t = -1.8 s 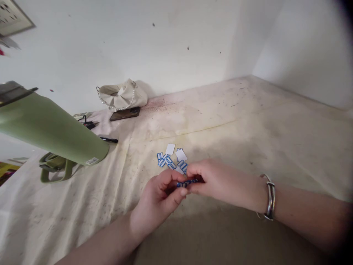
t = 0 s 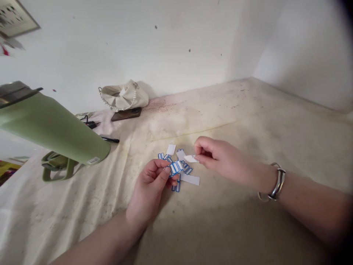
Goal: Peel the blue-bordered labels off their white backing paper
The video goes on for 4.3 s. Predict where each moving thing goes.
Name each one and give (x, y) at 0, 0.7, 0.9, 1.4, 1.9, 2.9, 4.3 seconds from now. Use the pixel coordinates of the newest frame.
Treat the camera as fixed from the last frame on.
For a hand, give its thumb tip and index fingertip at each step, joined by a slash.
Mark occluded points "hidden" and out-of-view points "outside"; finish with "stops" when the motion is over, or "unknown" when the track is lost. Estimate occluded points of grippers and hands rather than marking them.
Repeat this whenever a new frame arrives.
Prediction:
stack of blue-bordered labels: (176, 168) (175, 180) (176, 181) (177, 178) (182, 176) (175, 167) (176, 168)
blue-bordered label strip: (191, 158) (176, 178) (177, 179) (178, 177) (183, 174) hidden hidden
blue-bordered label strip: (190, 180) hidden hidden hidden hidden (188, 180) (203, 187)
left hand: (171, 168)/(171, 167) (180, 178)/(177, 175) (179, 177)/(177, 175) (174, 173)/(178, 173) (179, 175)/(177, 174) (171, 167)/(170, 168) (172, 168)/(171, 169)
right hand: (198, 157)/(202, 160) (188, 179)/(185, 189) (191, 176)/(184, 187) (191, 177)/(186, 188) (184, 177)/(186, 181) (196, 180)/(198, 182) (208, 187)/(204, 189)

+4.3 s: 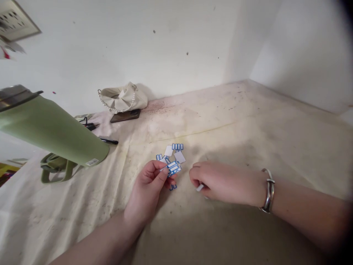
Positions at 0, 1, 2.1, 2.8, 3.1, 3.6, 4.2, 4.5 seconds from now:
stack of blue-bordered labels: (174, 169) (174, 170) (175, 178) (175, 176) (175, 177) (176, 177) (167, 162) (168, 162)
blue-bordered label strip: (200, 188) (195, 158) (180, 173) (178, 173) (177, 173) (178, 174) hidden hidden
left hand: (169, 169)/(168, 170) (169, 170)/(169, 171) (176, 176)/(175, 180) (176, 175)/(177, 173) (177, 175)/(177, 177) (175, 176)/(176, 178) (162, 163)/(162, 163) (163, 164)/(163, 164)
right hand: (205, 188)/(201, 190) (193, 151)/(184, 158) (180, 179)/(181, 174) (178, 178)/(182, 178) (180, 178)/(183, 178) (179, 176)/(184, 179) (182, 169)/(176, 152) (182, 170)/(179, 159)

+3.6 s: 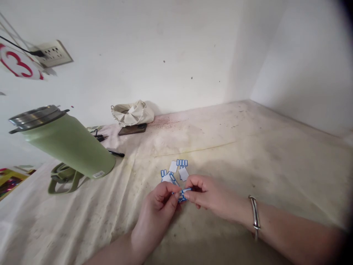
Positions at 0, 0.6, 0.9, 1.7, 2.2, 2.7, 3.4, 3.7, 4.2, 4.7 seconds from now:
stack of blue-bordered labels: (182, 196) (173, 179) (174, 179) (175, 181) (175, 181) (178, 184) (180, 190) (180, 192) (181, 191) (173, 181)
blue-bordered label piece: (183, 174) (183, 174) (188, 179) (191, 184) (188, 193) (186, 203) (183, 187) (183, 188) (184, 189) hidden
left hand: (180, 194)/(182, 196) (168, 180)/(168, 179) (169, 181)/(169, 181) (170, 182)/(170, 182) (171, 181)/(171, 182) (174, 184)/(173, 184) (179, 190)/(176, 190) (180, 191)/(178, 193) (182, 192)/(180, 191) (170, 182)/(168, 183)
right hand: (185, 195)/(190, 198) (187, 187)/(182, 168) (187, 188)/(185, 176) (193, 180)/(194, 184) (195, 188)/(191, 193) (192, 201)/(195, 202) (186, 187)/(188, 190) (185, 188)/(187, 193) (186, 189)/(187, 193) (202, 221)/(197, 213)

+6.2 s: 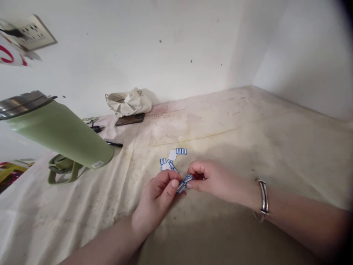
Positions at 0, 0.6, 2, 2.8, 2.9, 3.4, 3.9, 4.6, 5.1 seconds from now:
stack of blue-bordered labels: (183, 185) (183, 182) (177, 172) (181, 175) (179, 174) (179, 175) (181, 176) (168, 164) (167, 163)
blue-bordered label strip: (173, 167) (173, 167) (173, 167) (173, 167) (173, 167) (173, 167) (173, 167) (173, 167) (178, 178)
left hand: (181, 183)/(183, 185) (183, 182)/(180, 180) (174, 171)/(172, 172) (179, 177)/(178, 178) (181, 178)/(179, 175) (180, 177)/(178, 175) (179, 175)/(179, 175) (165, 164)/(165, 162) (164, 163)/(162, 162)
right hand: (189, 185)/(192, 185) (187, 184)/(183, 181) (179, 181)/(184, 183) (181, 176)/(186, 178) (181, 175)/(186, 178) (183, 174)/(185, 178) (181, 178)/(180, 171) (184, 176)/(179, 160) (179, 187)/(176, 178)

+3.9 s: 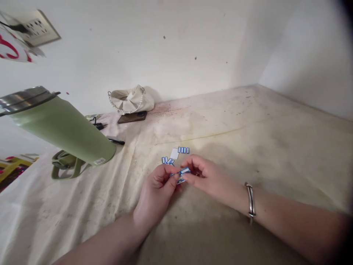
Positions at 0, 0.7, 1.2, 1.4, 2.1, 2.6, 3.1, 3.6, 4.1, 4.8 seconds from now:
stack of blue-bordered labels: (183, 175) (170, 163) (169, 161) (171, 163) (179, 177) (181, 179) (182, 180) (183, 179) stops
blue-bordered label strip: (171, 162) (171, 162) (180, 177) (184, 173) (183, 174) (184, 174) (184, 176) (183, 175) hidden hidden
left hand: (181, 174)/(180, 175) (166, 163)/(166, 161) (165, 161)/(164, 160) (167, 162)/(166, 161) (178, 174)/(178, 173) (179, 176)/(180, 175) (183, 179)/(182, 178) (182, 178)/(181, 175) (178, 180)/(181, 180) (177, 180)/(179, 181)
right hand: (183, 177)/(181, 170) (186, 175)/(181, 159) (181, 186)/(177, 177) (185, 177)/(183, 178) (190, 176)/(177, 172) (186, 176)/(184, 165) (184, 177)/(187, 178) (186, 177)/(188, 179) (187, 180)/(188, 182) (187, 176)/(189, 178)

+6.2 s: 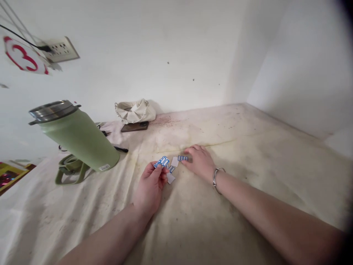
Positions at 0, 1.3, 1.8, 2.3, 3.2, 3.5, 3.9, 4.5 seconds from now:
stack of blue-bordered labels: (162, 163) hidden hidden (177, 177) (178, 184) (179, 185) (180, 184) (182, 182)
four-label backing piece: (184, 158) (201, 173) (199, 177) (191, 184) (186, 181) stops
right hand: (183, 161)/(185, 154) (206, 176)/(202, 178) (204, 179)/(204, 183) (195, 185)/(199, 190) (186, 183)/(189, 186) (188, 185)/(190, 188) (188, 185)/(184, 182) (188, 182)/(189, 185)

